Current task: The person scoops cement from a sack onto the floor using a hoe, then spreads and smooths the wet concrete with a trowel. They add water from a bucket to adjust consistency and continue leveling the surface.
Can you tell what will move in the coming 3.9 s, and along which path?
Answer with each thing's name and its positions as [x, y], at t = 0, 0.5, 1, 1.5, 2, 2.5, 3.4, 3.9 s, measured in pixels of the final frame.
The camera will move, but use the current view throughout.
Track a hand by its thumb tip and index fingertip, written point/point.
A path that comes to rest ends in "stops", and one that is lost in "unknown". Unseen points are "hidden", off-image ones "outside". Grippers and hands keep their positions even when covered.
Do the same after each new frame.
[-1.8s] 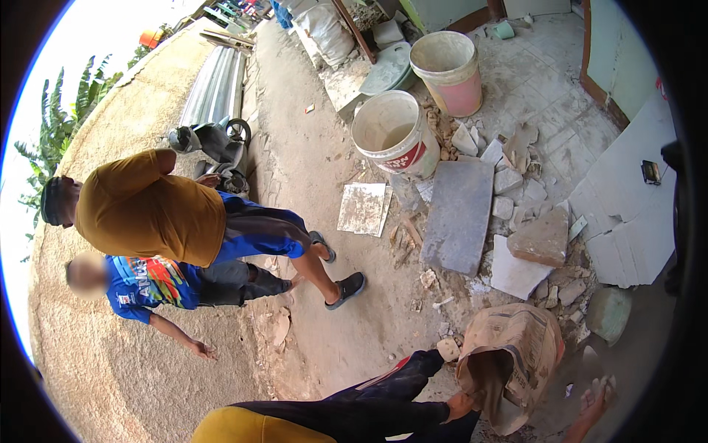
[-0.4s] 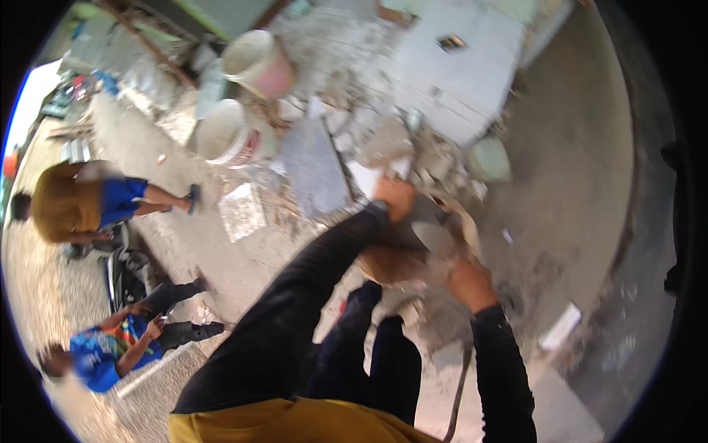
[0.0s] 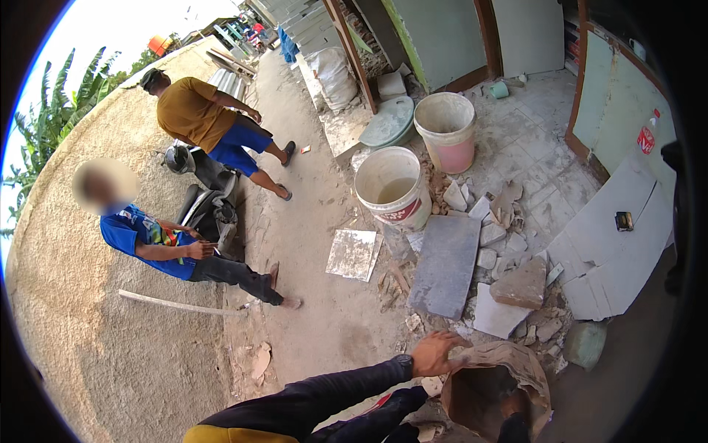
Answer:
metal trowel: [509, 384] [501, 382] [492, 379] [491, 378] outside outside outside [503, 402]
left hand: [459, 361]/[460, 347] [331, 396]/[329, 395] [353, 406]/[353, 404] [372, 393]/[373, 391] [372, 442]/[382, 411] outside/[374, 419] outside/[384, 419] outside/[398, 419]
right hand: [500, 404]/[506, 401] [490, 403]/[493, 389] [485, 389]/[489, 390] [478, 404]/[477, 400] outside outside outside [504, 433]/[508, 435]

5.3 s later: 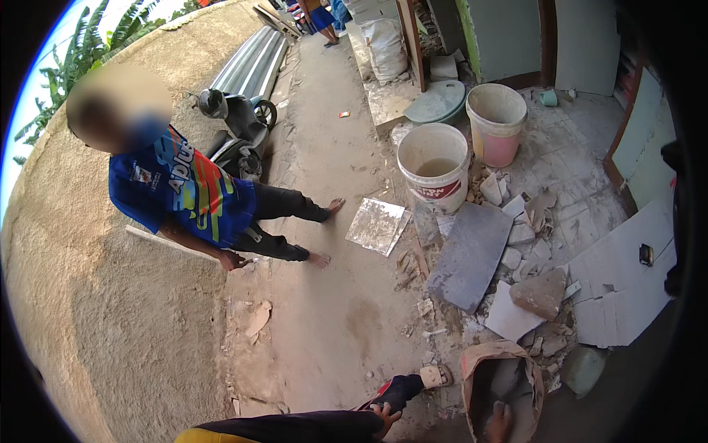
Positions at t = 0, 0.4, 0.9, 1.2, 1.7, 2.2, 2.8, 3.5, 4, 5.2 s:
metal trowel: [503, 382] [514, 390] [495, 435] outside outside outside outside [452, 442] outside [495, 371]
left hand: [391, 421]/[401, 411] [389, 416]/[399, 408] [357, 427]/[382, 398] [344, 424]/[372, 395] unknown
right hand: [498, 405]/[499, 402] [506, 424]/[499, 431] outside outside outside outside outside outside/[428, 442] outside [472, 395]/[477, 394]

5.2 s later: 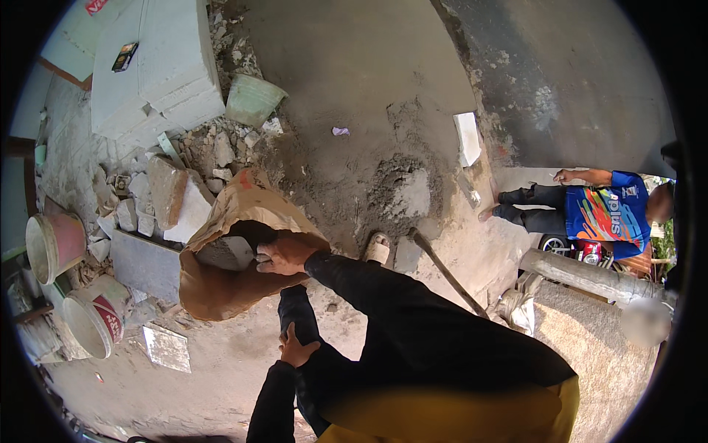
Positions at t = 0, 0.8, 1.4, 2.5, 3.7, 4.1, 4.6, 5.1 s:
metal trowel: [230, 254] [427, 168] [231, 262] [231, 262] hidden hidden hidden hidden
small green bucket: [253, 101] [253, 101] [253, 101] [278, 113] [336, 303] [293, 292] [290, 308] [290, 308]
wooden-handled hoe: [445, 271] [445, 271] [445, 271] hidden [445, 280] [432, 276] [439, 238] [440, 225]
left hand: [320, 347]/[289, 323] [350, 346]/[312, 326] [333, 331]/[303, 312] [319, 340]/[293, 323] [348, 331]/[342, 329] [297, 313]/[293, 317] [429, 299]/[420, 307] [437, 290]/[430, 298]
right hand: [262, 269]/[264, 258] [445, 184]/[431, 196] [282, 256]/[282, 269] [286, 144]/[290, 133] [434, 297]/[444, 281] [418, 267]/[421, 267] [431, 225]/[432, 227] [428, 217]/[431, 220]

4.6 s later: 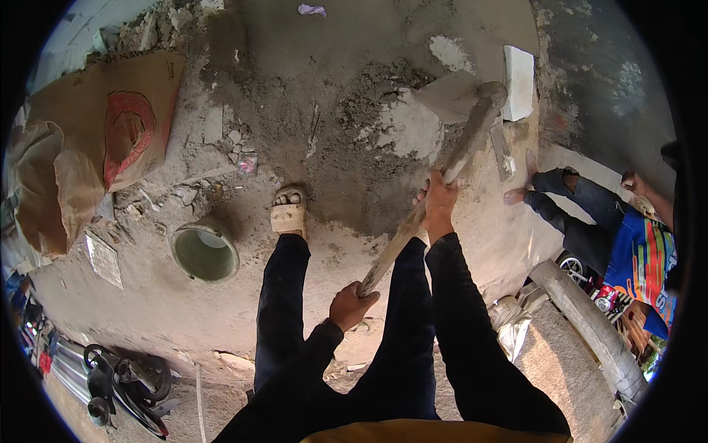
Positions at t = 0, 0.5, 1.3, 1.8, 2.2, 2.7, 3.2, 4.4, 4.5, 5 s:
wooden-handled hoe: [426, 205] [440, 183] [459, 164] [453, 166] [514, 206] [461, 158] [474, 182] [451, 128] [478, 133] [475, 169]
left hand: [381, 299]/[366, 302] [404, 285]/[392, 291] [424, 269]/[410, 276] [433, 255]/[422, 264] [456, 310]/[444, 305] [429, 237]/[401, 235] [416, 236]/[387, 222] [326, 285]/[300, 236] [376, 273]/[349, 229] [422, 341]/[398, 312]
right hand: [424, 177]/[426, 182] [425, 163]/[428, 170] [437, 140]/[440, 147] [425, 123]/[427, 129] [480, 178]/[480, 182] [422, 145]/[417, 148] [435, 180]/[430, 184] [411, 122]/[412, 129] [439, 119]/[441, 126] [428, 155]/[431, 160]

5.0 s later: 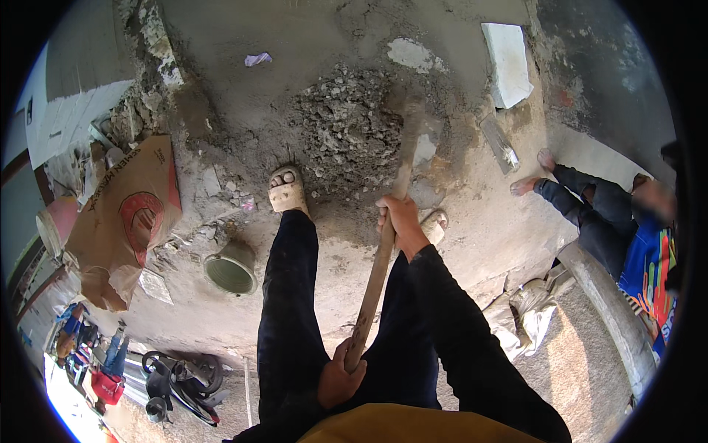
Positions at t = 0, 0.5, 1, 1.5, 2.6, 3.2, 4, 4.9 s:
wooden-handled hoe: [389, 230] [380, 238] [373, 226] [357, 234] [344, 226] [357, 227] [379, 161] [419, 290]
left hand: [365, 359]/[348, 335] [374, 346]/[361, 337] [390, 343]/[378, 338] [284, 304]/[280, 289] [291, 313]/[279, 311] [344, 350]/[331, 341] [354, 286]/[338, 281] [272, 316]/[269, 303]
right hand: [380, 193]/[385, 196] [370, 193]/[374, 198] [354, 191]/[358, 195] [399, 179]/[397, 186] [365, 175]/[372, 186] [352, 182]/[356, 187] [379, 104]/[380, 112] [419, 235]/[418, 240]

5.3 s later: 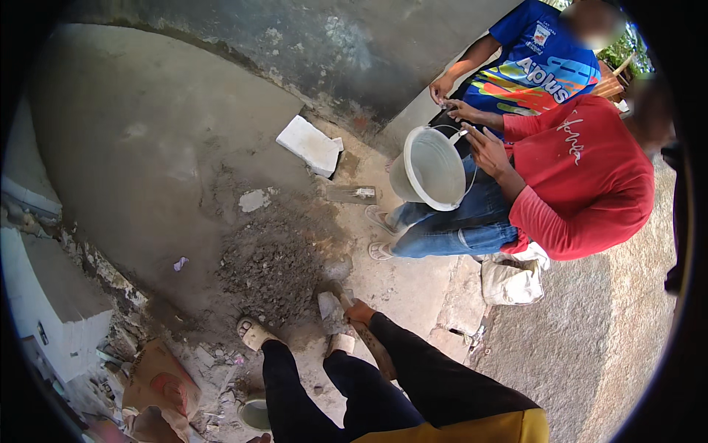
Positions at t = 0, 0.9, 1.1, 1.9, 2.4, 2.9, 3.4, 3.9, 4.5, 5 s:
wooden-handled hoe: [365, 332] [377, 323] [360, 312] [330, 306] [341, 314] hidden hidden hidden [362, 318] [379, 322]
small purple wrapper scrap: [180, 264] [180, 264] [180, 264] [148, 291] hidden hidden hidden hidden hidden hidden
left hand: [269, 435]/outside [234, 368]/[231, 368] [183, 296]/[183, 297] [149, 297]/[150, 304] unknown
right hand: [343, 314]/[346, 314] [414, 352]/[418, 330] [414, 353]/[419, 351] [385, 353]/[396, 360] [376, 337]/[381, 340] [305, 329]/[309, 328] [268, 349]/[272, 348] [267, 346]/[270, 347] [374, 319]/[377, 322] [379, 336]/[386, 337]

